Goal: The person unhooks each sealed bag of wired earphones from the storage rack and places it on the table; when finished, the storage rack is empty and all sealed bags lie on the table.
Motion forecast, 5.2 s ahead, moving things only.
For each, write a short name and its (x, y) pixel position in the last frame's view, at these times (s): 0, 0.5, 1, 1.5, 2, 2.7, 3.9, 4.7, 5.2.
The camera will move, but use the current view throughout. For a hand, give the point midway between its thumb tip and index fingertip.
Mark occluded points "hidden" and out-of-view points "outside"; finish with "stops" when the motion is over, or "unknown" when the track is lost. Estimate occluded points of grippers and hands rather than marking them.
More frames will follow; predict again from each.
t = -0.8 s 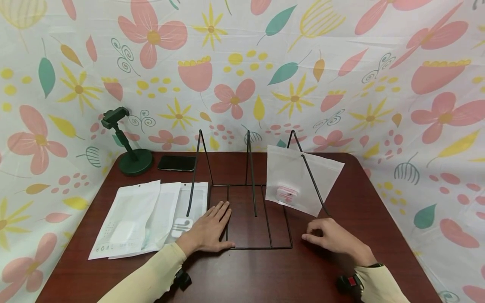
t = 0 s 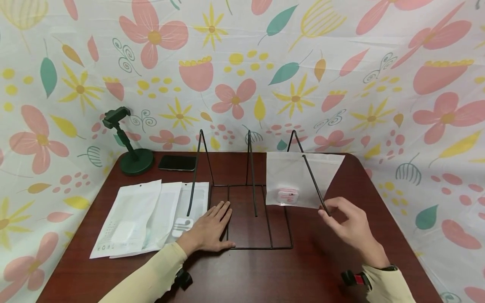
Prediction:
white sealed bag with pink earphones: (301, 178) (301, 178) (301, 178) (300, 178) (297, 177) (298, 179) (306, 193) (310, 203) (315, 211)
right hand: (328, 210) (337, 189) (332, 186) (322, 186) (317, 188) (319, 190) (326, 200) (330, 209) (335, 214)

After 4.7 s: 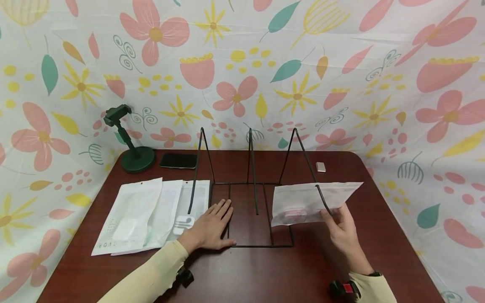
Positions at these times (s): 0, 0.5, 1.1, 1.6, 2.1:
white sealed bag with pink earphones: (311, 202) (316, 210) (320, 216) (322, 220) (325, 229)
right hand: (332, 207) (336, 213) (339, 218) (343, 223) (343, 224)

